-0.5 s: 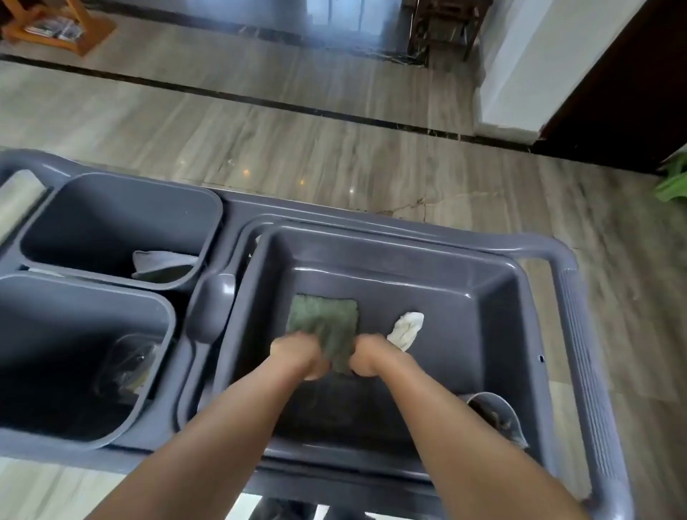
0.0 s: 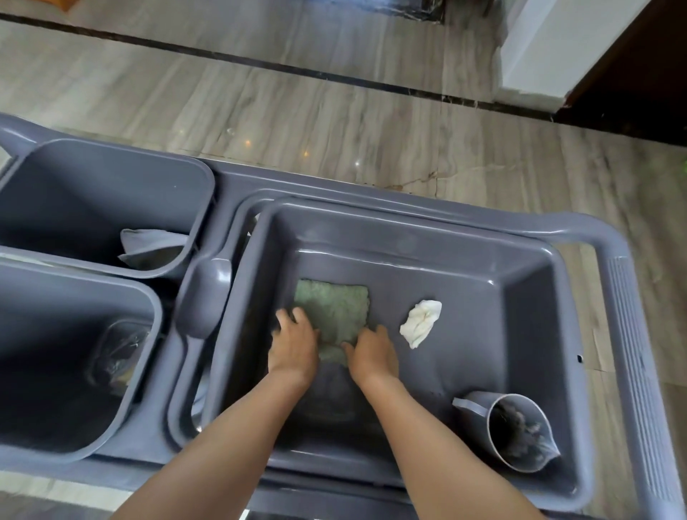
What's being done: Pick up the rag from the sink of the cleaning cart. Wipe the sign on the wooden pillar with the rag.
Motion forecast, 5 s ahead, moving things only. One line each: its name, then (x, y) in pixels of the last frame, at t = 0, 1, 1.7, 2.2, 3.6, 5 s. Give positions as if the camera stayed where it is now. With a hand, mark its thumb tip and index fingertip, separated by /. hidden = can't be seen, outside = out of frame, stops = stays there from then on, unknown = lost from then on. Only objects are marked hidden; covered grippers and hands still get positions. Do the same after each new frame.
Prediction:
green rag: (332, 315) (461, 354) hidden hidden hidden hidden
left hand: (318, 331)/(297, 321) (443, 338)/(468, 339) outside unknown
right hand: (347, 340)/(360, 337) (511, 353)/(481, 335) unknown

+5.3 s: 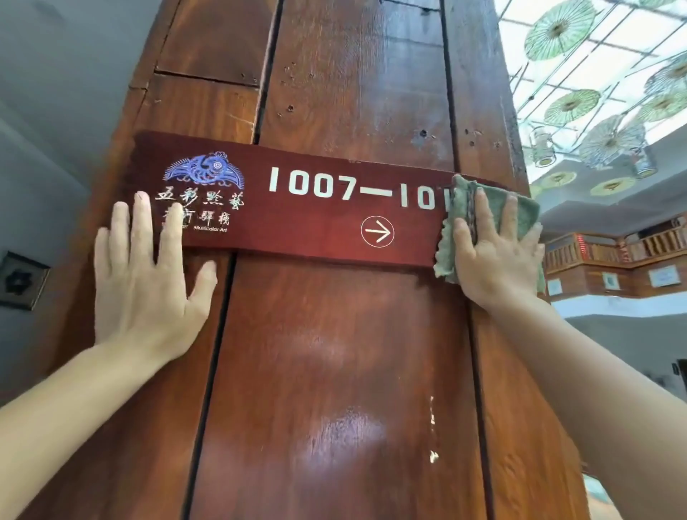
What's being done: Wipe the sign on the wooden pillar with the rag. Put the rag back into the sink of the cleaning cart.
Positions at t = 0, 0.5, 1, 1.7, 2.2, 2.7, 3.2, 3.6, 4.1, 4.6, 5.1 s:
green rag: (488, 234) (272, 203) (139, 235) outside hidden hidden hidden hidden hidden hidden hidden
left hand: (203, 260)/(167, 209) (198, 347)/(152, 296) (178, 367)/(152, 315) outside unknown
right hand: (461, 221)/(481, 191) (218, 194)/(254, 154) (122, 266)/(81, 233) outside unknown

